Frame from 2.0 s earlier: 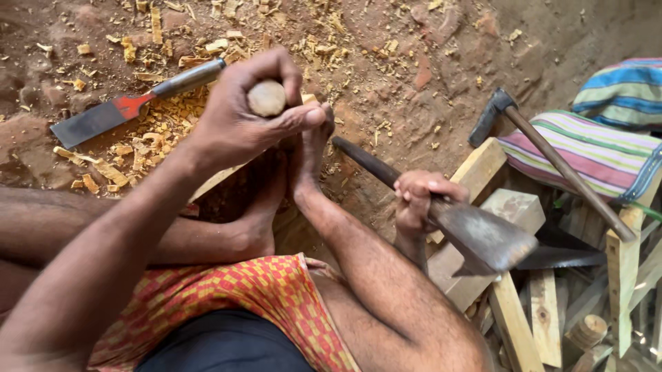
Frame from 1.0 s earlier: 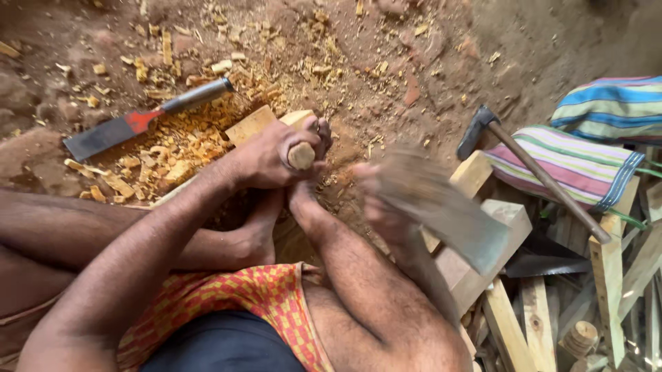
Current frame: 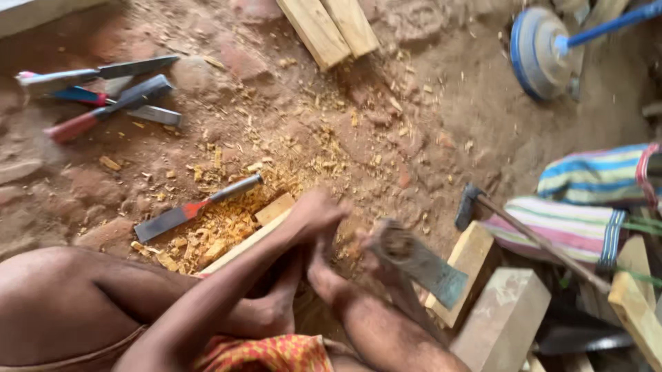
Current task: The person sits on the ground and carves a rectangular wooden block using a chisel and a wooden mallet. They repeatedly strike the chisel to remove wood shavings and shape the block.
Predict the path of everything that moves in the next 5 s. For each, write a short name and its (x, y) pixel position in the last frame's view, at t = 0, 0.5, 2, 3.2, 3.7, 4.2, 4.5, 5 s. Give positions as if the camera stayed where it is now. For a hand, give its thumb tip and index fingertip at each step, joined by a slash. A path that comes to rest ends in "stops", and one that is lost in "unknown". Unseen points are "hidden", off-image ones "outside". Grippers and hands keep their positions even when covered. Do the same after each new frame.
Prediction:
chisel with round wooden handle: (316, 214) (258, 276) (326, 226) (322, 218) (259, 246) (250, 263) (285, 227) (313, 206)
heavy iron adze with dark handle: (409, 258) (455, 277) (463, 302) (385, 224) (419, 246) (442, 274) (445, 278) (462, 303)
left hand: (349, 211)/(339, 206) (280, 278)/(267, 283) (352, 242)/(333, 230) (333, 232)/(334, 215) (303, 218)/(310, 208) (275, 264)/(265, 267) (326, 232)/(303, 225) (341, 221)/(323, 214)
right hand: (324, 209)/(320, 196) (316, 218)/(330, 199) (331, 232)/(313, 227) (351, 242)/(352, 235) (354, 210)/(360, 200) (319, 224)/(327, 203) (321, 216)/(325, 206) (325, 218)/(309, 218)

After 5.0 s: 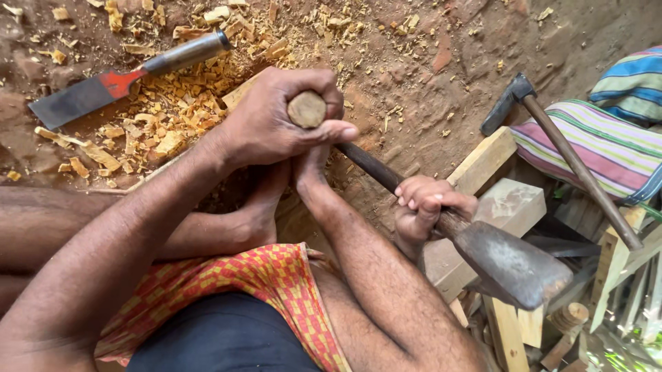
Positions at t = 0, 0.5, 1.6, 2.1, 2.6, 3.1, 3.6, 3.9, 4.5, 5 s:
chisel with round wooden handle: (307, 110) (309, 139) (301, 119) (303, 108) (258, 148) (223, 185) (298, 153) (295, 113) (307, 137) (312, 109)
heavy iron adze with dark handle: (471, 240) (458, 225) (651, 284) (419, 155) (431, 192) (444, 229) (450, 227) (460, 243) (465, 207) (580, 236)
left hand: (349, 140)/(321, 122) (341, 163)/(319, 145) (319, 133)/(322, 114) (332, 112)/(319, 111) (297, 154)/(283, 148) (245, 197)/(231, 203) (321, 201)/(293, 164) (338, 149)/(309, 133) (333, 164)/(315, 142) (325, 130)/(326, 110)
right hand: (324, 107)/(302, 102) (317, 111)/(299, 101) (564, 193)/(601, 145) (292, 101)/(309, 90) (295, 118)/(317, 109) (397, 198)/(416, 188) (412, 196)/(426, 194) (419, 209)/(440, 209) (323, 113)/(306, 93) (554, 204)/(562, 149)

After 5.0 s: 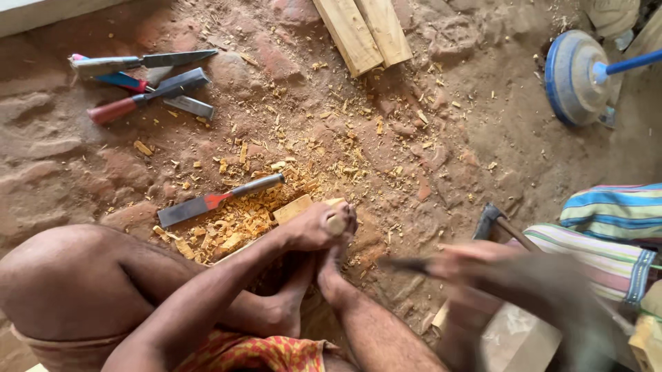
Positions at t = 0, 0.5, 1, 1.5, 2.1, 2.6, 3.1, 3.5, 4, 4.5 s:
chisel with round wooden handle: (334, 222) (322, 226) (307, 235) (251, 272) (325, 222) (332, 222) (343, 229) (334, 219) (320, 227) (266, 250)
heavy iron adze with dark handle: (522, 284) (403, 274) (415, 280) (433, 290) (451, 313) (462, 318) (455, 287) (388, 235) (379, 235) (428, 269)
left hand: (343, 235)/(343, 223) (349, 229)/(339, 236) (321, 243)/(316, 243) (290, 262)/(277, 266) (357, 251)/(334, 233) (358, 239)/(337, 233) (361, 254)/(349, 233) (346, 236)/(353, 221) (332, 243)/(338, 230) (319, 242)/(306, 241)
right hand: (496, 262)/(491, 229) (328, 217)/(327, 208) (331, 219)/(333, 209) (338, 220)/(345, 207) (332, 222)/(329, 213) (352, 230)/(352, 225) (407, 263)/(421, 261) (365, 249)/(378, 228) (356, 249)/(361, 234) (332, 212)/(335, 202)

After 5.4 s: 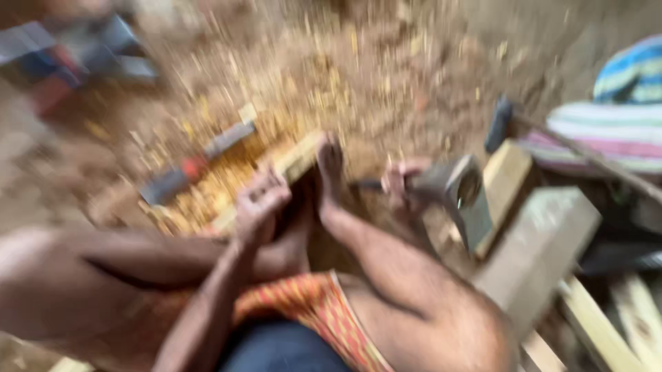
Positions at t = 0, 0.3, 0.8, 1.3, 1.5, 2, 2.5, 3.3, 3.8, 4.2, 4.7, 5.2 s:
chisel with round wooden handle: (261, 192) (264, 174) (282, 146) (294, 175) (301, 174) (313, 156) (321, 151) (315, 156) (258, 198) (251, 123) (285, 158) (308, 172)
heavy iron adze with dark handle: (447, 188) (459, 206) (488, 245) (464, 226) (441, 191) (509, 177) (397, 173) (438, 187) (459, 200) (472, 217) (483, 245) (473, 224)
left hand: (281, 191)/(278, 191) (284, 204)/(268, 197) (317, 159)/(296, 152) (325, 182)/(311, 172) (326, 185)/(312, 176) (334, 172)/(328, 156) (341, 156)/(333, 150) (342, 141)/(340, 156) (284, 191)/(272, 203) (284, 131)/(261, 104) (311, 171)/(299, 176) (326, 197)/(324, 188)
right hand: (326, 148)/(328, 129) (323, 154)/(325, 145) (328, 158)/(329, 158) (316, 168)/(328, 151) (318, 160)/(327, 146) (344, 144)/(343, 145) (358, 180)/(356, 161) (317, 167)/(320, 152) (322, 151)/(331, 144) (322, 154)/(331, 147) (318, 168)/(335, 151) (320, 172)/(312, 167)

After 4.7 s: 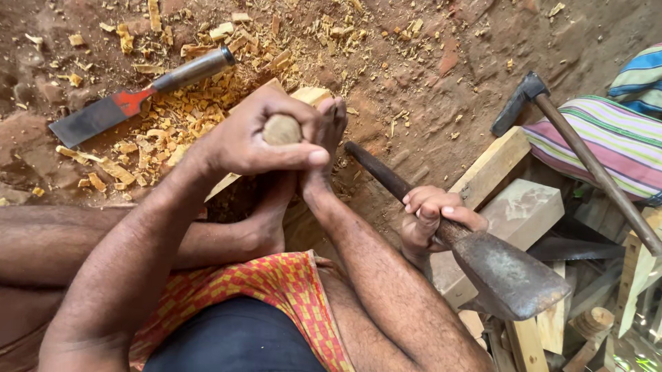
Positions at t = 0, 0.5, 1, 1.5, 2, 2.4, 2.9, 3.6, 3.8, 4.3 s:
chisel with round wooden handle: (281, 130) (306, 146) (314, 136) (320, 127) (328, 103) (213, 200) (300, 142) (301, 153) (288, 167) (285, 124)
heavy iron adze with dark handle: (474, 250) (467, 221) (350, 159) (483, 187) (449, 176) (464, 215) (462, 203) (464, 241) (453, 209) (382, 129)
left hand: (316, 159)/(297, 156) (327, 189)/(322, 167) (314, 167)/(330, 144) (331, 148)/(345, 120) (385, 96)/(359, 109) (258, 211)/(254, 202) (328, 197)/(306, 163) (336, 182)/(316, 169) (323, 184)/(309, 173) (310, 153)/(327, 129)
right hand: (310, 119)/(333, 98) (311, 124)/(300, 111) (318, 120)/(315, 110) (390, 172)/(398, 153) (395, 159)/(404, 131) (335, 102)/(350, 71) (315, 107)/(325, 85) (295, 122)/(304, 101) (284, 126)/(293, 105) (363, 144)/(370, 113)

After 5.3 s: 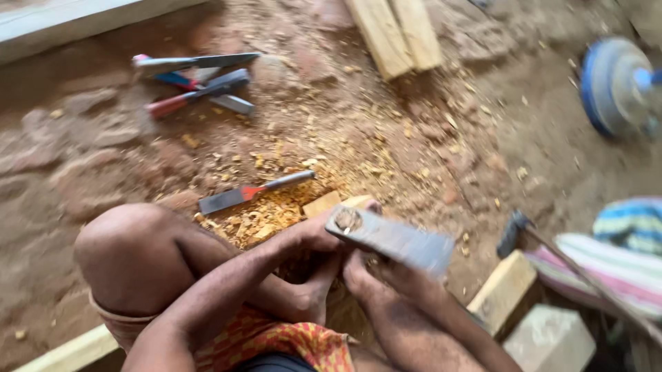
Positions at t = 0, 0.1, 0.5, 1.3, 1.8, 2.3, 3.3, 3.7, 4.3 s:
chisel with round wooden handle: (354, 216) (355, 216) (357, 215) (319, 250) (277, 256) (336, 215) (338, 242) (360, 226) (355, 232)
heavy iron adze with dark handle: (383, 238) (392, 238) (450, 279) (468, 302) (473, 307) (474, 319) (466, 317) (556, 286) (442, 266)
left hand: (359, 243)/(368, 224) (357, 243)/(368, 220) (381, 213)/(369, 222) (362, 252)/(343, 256) (295, 267)/(283, 274) (357, 236)/(335, 234) (351, 259)/(348, 249) (369, 244)/(369, 229) (368, 245)/(361, 229)
right hand: (385, 242)/(394, 241) (375, 244)/(383, 243) (398, 239)/(409, 240) (425, 268)/(439, 268) (435, 269)/(450, 270) (355, 218)/(365, 209) (382, 232)/(378, 226) (515, 263)/(507, 225) (391, 238)/(392, 222)

